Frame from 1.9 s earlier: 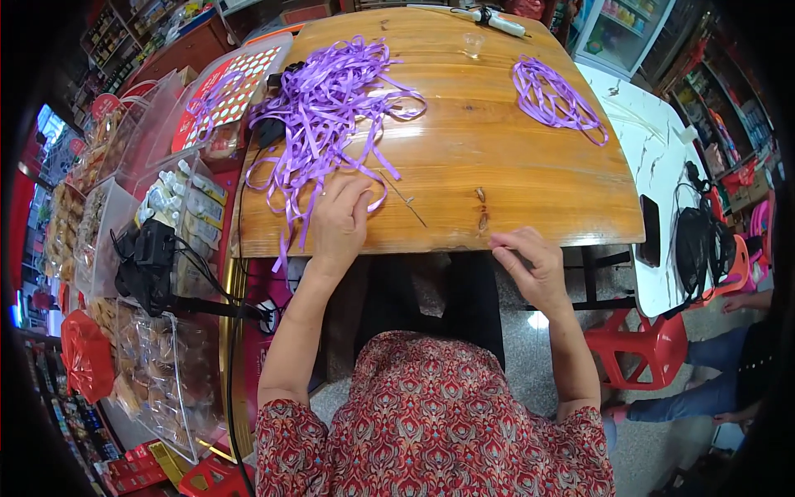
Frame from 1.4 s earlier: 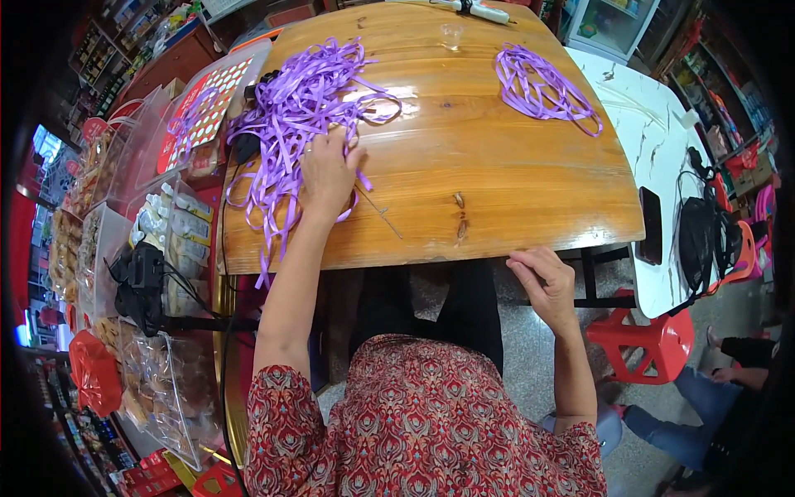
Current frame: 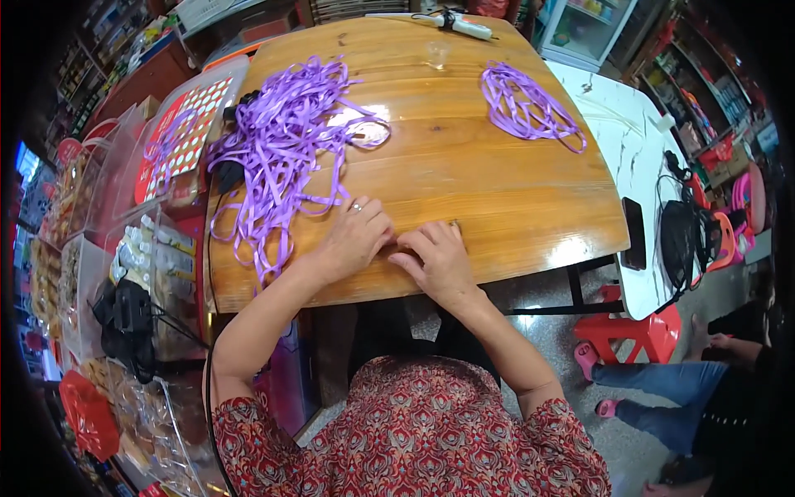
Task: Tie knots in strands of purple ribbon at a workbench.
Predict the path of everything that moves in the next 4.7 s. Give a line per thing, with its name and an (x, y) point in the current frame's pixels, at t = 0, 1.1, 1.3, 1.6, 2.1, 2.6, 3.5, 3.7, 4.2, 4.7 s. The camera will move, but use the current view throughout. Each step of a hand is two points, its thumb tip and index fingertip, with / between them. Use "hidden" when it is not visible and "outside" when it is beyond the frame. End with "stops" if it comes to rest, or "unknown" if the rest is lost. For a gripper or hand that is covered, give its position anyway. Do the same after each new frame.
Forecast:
thin stick: hidden hidden (374, 235) (402, 243) (411, 257) (421, 272) hidden hidden hidden hidden
left hand: (390, 239)/(385, 234) (350, 210)/(351, 207) (366, 236)/(364, 226) (388, 283)/(391, 248) (405, 303)/(405, 254) (404, 301)/(411, 259) (319, 270)/(325, 260) (227, 258)/(222, 247) (224, 250)/(217, 244) (271, 261)/(262, 251)
right hand: (397, 258)/(406, 242) (381, 236)/(393, 233) (383, 243)/(397, 240) (408, 261)/(418, 251) (432, 283)/(433, 272) (442, 301)/(435, 282) (416, 264)/(413, 256) (407, 264)/(401, 254) (389, 195)/(388, 186) (312, 141)/(314, 134)

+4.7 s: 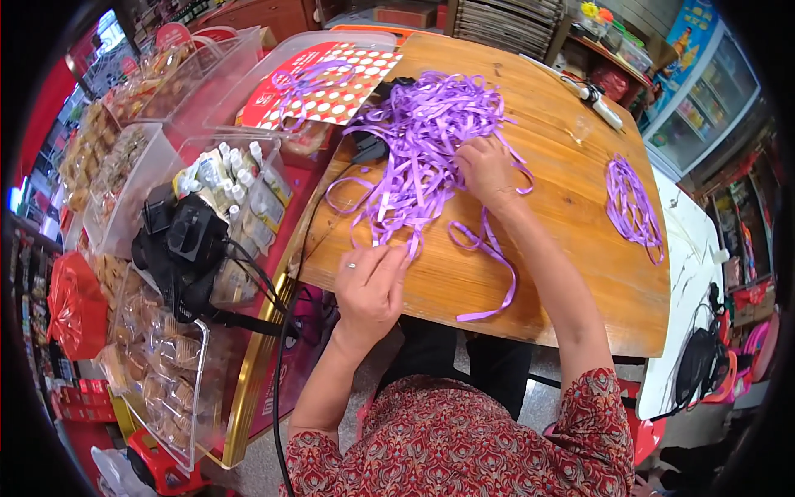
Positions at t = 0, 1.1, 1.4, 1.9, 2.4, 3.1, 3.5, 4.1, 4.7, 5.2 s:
purple ribbon strand: hidden (591, 260) (585, 265) (591, 273) (577, 278) (561, 263) (541, 263) (568, 291) (568, 295) (568, 304)
left hand: (402, 260)/(402, 248) (535, 217)/(534, 232) (482, 194)/(486, 214) (579, 265)/(588, 232) (567, 283)/(569, 271) (545, 256)/(546, 266) (534, 254)/(532, 225) (563, 288)/(561, 285) (567, 296)/(566, 295) (560, 303)/(560, 301)
right hand: (459, 158)/(463, 153) (626, 282)/(621, 271) (624, 287)/(619, 279) (604, 285)/(600, 266) (594, 288)/(593, 271) (595, 290)/(591, 286) (587, 291)/(586, 282) (587, 301)/(591, 286) (612, 305)/(620, 289) (577, 315)/(582, 301)

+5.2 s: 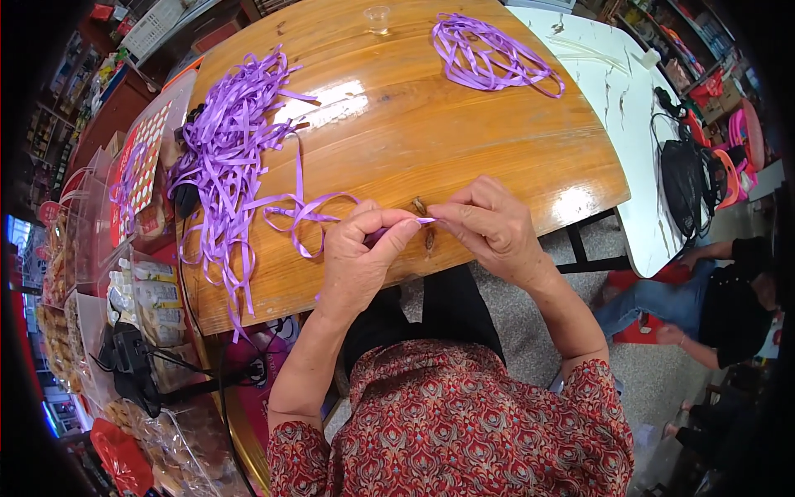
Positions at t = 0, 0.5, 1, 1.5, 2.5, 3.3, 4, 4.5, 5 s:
purple ribbon strand: (422, 220) (420, 210) (414, 216) (407, 233) (399, 235) (407, 235) (401, 237) (401, 236) (402, 244)
left hand: (412, 224)/(413, 221) (413, 222)/(413, 209) (415, 225)/(412, 218) (404, 237)/(407, 234) (401, 240)/(397, 239) (410, 242)/(403, 239) (402, 248)/(394, 240) (401, 245)/(396, 241) (401, 251)/(399, 246)
right hand: (447, 224)/(436, 207) (429, 231)/(418, 214) (429, 225)/(418, 203) (425, 242)/(412, 220) (414, 241)/(417, 235) (424, 235)/(426, 207) (415, 235)/(419, 225) (420, 244)/(420, 235) (413, 253)/(417, 239)

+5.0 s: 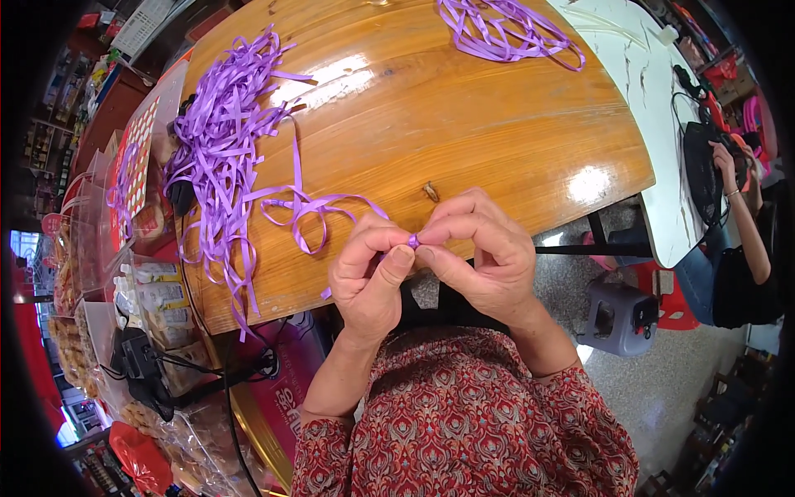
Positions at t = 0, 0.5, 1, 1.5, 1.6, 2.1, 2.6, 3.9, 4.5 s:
purple ribbon strand: (412, 241) (425, 233) (426, 230) (425, 232) (428, 232) (443, 234) (448, 235) (333, 168) (339, 167)
left hand: (411, 249)/(409, 243) (415, 237)/(417, 232) (412, 232)/(417, 228) (419, 237)/(419, 233) (422, 237)/(422, 234) (430, 236)/(431, 231) (431, 232)/(430, 226) (317, 173)/(317, 173) (322, 176)/(322, 175)
right hand: (425, 251)/(429, 237) (436, 236)/(444, 231) (445, 241)/(454, 232) (438, 239)/(442, 231) (441, 239)/(448, 232) (451, 234)/(462, 229) (474, 224)/(479, 207) outside (365, 169)/(341, 152)

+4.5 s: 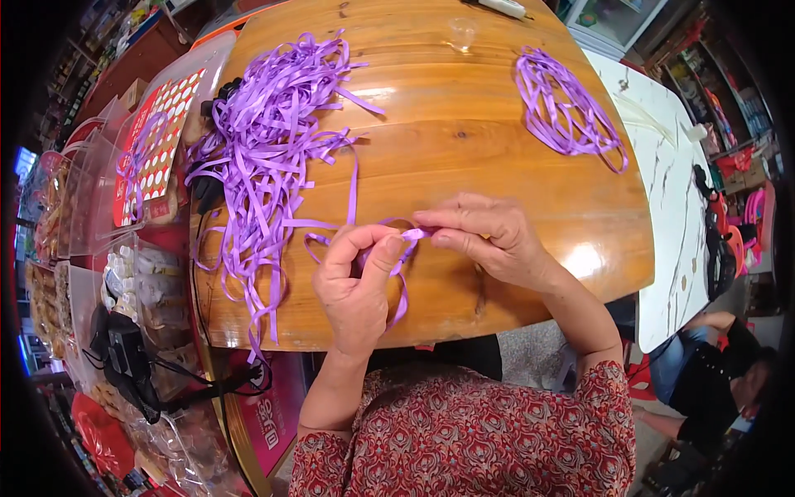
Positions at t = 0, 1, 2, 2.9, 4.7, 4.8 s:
purple ribbon strand: (414, 235) (448, 283) (411, 333) (441, 309) (453, 316) (452, 316)
left hand: (394, 238)/(391, 236) (442, 295)/(440, 281) (441, 314)/(439, 310) (438, 312)/(434, 309) (439, 320)/(447, 308) (437, 319)/(447, 307)
right hand: (439, 244)/(420, 221) (464, 305)/(457, 293) (468, 326)/(457, 316) (456, 318)/(465, 315) (460, 331)/(471, 326) (460, 329)/(471, 324)

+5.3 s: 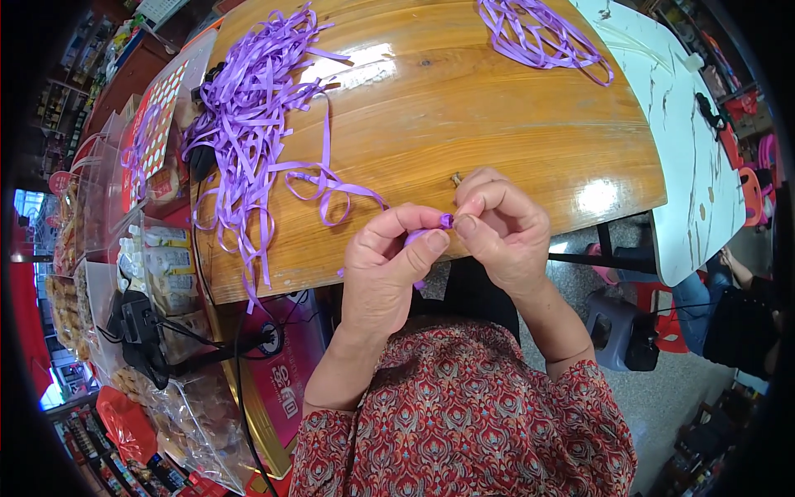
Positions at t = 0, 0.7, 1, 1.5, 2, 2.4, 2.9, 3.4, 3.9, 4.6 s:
purple ribbon strand: (443, 221) (448, 216) (408, 236) (440, 229) (433, 228) (436, 249) (402, 228) (340, 219) (412, 176) (410, 172)
left hand: (441, 232)/(437, 215) (430, 230)/(429, 218) (434, 226)/(434, 213) (421, 238)/(418, 229) (417, 233)/(412, 221) (420, 251)/(417, 248) (384, 229)/(377, 218) (153, 179)/(164, 165) (132, 199)/(138, 188) (330, 162)/(320, 148)
right hand: (452, 227)/(465, 217) (484, 197)/(490, 169) (459, 246)/(444, 205) (479, 238)/(472, 207) (451, 253)/(449, 202) (464, 261)/(468, 245) (451, 245)/(452, 197) (394, 234)/(395, 228) (522, 158)/(507, 149) (476, 173)/(472, 155)

